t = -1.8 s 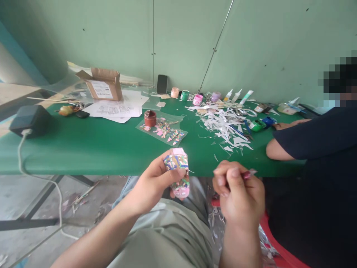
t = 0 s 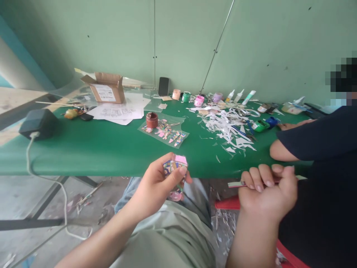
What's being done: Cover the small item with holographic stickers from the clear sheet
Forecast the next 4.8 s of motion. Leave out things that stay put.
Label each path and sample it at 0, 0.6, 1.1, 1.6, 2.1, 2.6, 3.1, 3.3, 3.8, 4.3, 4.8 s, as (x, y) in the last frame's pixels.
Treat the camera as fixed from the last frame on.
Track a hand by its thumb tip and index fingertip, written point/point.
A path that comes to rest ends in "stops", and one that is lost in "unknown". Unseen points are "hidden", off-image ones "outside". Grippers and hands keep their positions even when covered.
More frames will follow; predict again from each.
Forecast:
small pink holographic patterned cutout: (176, 176) (180, 168) (177, 178) (174, 179) (177, 183) (180, 183) (179, 180) (181, 182) (177, 163) (172, 159) (173, 160)
pink craft knife: (262, 181) (211, 173) (205, 171) (190, 178) (195, 177) (200, 175) (204, 174) (210, 175) (202, 176) (207, 177) (193, 180)
left hand: (190, 167)/(180, 177) (191, 169)/(183, 180) (196, 170)/(185, 187) (193, 171)/(181, 191) (195, 176)/(185, 191) (197, 178)/(189, 193) (195, 170)/(189, 188) (199, 186)/(189, 199) (179, 157)/(173, 171) (188, 170)/(179, 194) (193, 171)/(184, 189)
right hand: (283, 159)/(276, 173) (199, 173)/(193, 176) (198, 173)/(191, 170) (187, 178)/(179, 163) (184, 177)/(182, 163) (186, 177)/(180, 165) (195, 174)/(186, 170) (196, 174)/(189, 177) (189, 175)/(191, 190) (195, 174)/(192, 189) (188, 176)/(181, 161)

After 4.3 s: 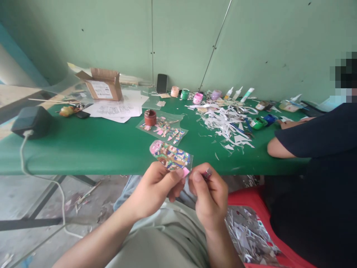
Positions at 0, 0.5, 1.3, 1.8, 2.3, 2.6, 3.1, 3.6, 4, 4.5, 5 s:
small pink holographic patterned cutout: (172, 157) (173, 158) (173, 163) (173, 163) (173, 164) (180, 164) (180, 166) (185, 174) (187, 191) (182, 197) (177, 200)
pink craft knife: (207, 174) (193, 177) hidden hidden (210, 163) (214, 169) (214, 170) (210, 173) (208, 176) (194, 176) hidden
left hand: (188, 167)/(179, 191) (193, 168)/(184, 187) (191, 170)/(190, 185) (192, 172)/(188, 186) (194, 176)/(188, 192) (198, 181)/(177, 196) (195, 169)/(181, 192) (187, 176)/(184, 168) (195, 188)/(188, 194) (195, 183)/(181, 199) (194, 189)/(173, 201)
right hand: (195, 172)/(192, 186) (188, 173)/(180, 158) (186, 170)/(184, 159) (186, 170)/(183, 161) (201, 159)/(196, 155) (199, 169)/(193, 178) (198, 169)/(194, 183) (195, 171)/(201, 189) (193, 176)/(201, 193) (195, 173)/(189, 190) (189, 181)/(194, 204)

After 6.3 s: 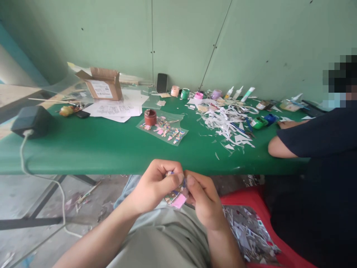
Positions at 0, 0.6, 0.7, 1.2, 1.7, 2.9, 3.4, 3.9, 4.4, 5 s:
small pink holographic patterned cutout: (176, 191) (178, 179) (178, 179) (180, 176) (181, 174) (168, 150) (170, 152) (171, 151) (171, 152) (166, 151)
left hand: (186, 176)/(173, 190) (188, 164)/(171, 178) (188, 163)/(171, 176) (184, 163)/(176, 176) (197, 181)/(189, 181) (185, 160)/(175, 182) (187, 163)/(178, 183) (188, 162)/(176, 183) (188, 166)/(174, 186) (178, 157)/(178, 182)
right hand: (186, 175)/(190, 199) (188, 172)/(189, 195) (188, 172)/(189, 194) (192, 163)/(185, 175) (191, 163)/(190, 172) (187, 169)/(178, 165) (187, 171)/(179, 160) (187, 173)/(176, 163) (186, 173)/(178, 165) (187, 174)/(179, 170)

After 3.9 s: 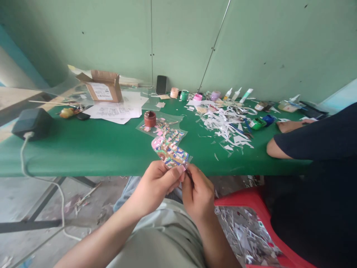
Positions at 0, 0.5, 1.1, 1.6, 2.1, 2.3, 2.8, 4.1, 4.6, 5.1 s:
small pink holographic patterned cutout: (171, 153) (170, 153) (166, 152) (176, 162) (180, 191) (179, 185) (175, 193) stops
pink craft knife: (189, 173) (188, 175) (188, 175) (203, 172) (192, 170) (188, 169) (186, 177) stops
left hand: (187, 163)/(176, 185) (187, 167)/(173, 187) (177, 158)/(178, 183) unknown
right hand: (186, 174)/(176, 165) (186, 175)/(177, 166) (186, 175)/(178, 171) (192, 168)/(193, 183) (197, 172)/(190, 180) (190, 172)/(184, 178) (187, 179)/(182, 185) (188, 178)/(184, 188) (187, 179)/(184, 190) (185, 182)/(182, 193)

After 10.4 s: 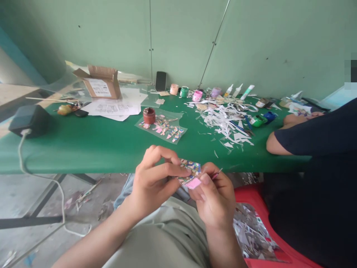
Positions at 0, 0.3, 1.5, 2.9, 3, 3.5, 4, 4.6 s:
small pink holographic patterned cutout: (187, 173) (186, 168) (184, 172) (181, 174) (183, 175) (181, 173) (183, 178) (185, 181)
pink craft knife: (216, 175) (217, 178) (201, 169) hidden hidden hidden hidden hidden
left hand: (182, 169)/(189, 176) (183, 171)/(184, 160) (184, 165)/(177, 183) (181, 164)/(172, 182) (181, 164)/(173, 182) (178, 161)/(172, 182) (186, 164)/(180, 185) (191, 165)/(185, 188)
right hand: (202, 173)/(197, 184) (201, 174)/(194, 180) (194, 173)/(187, 177) (185, 174)/(187, 188) (184, 174)/(184, 186) (180, 176)/(170, 176) (180, 178)/(177, 159) (178, 182)/(181, 159)

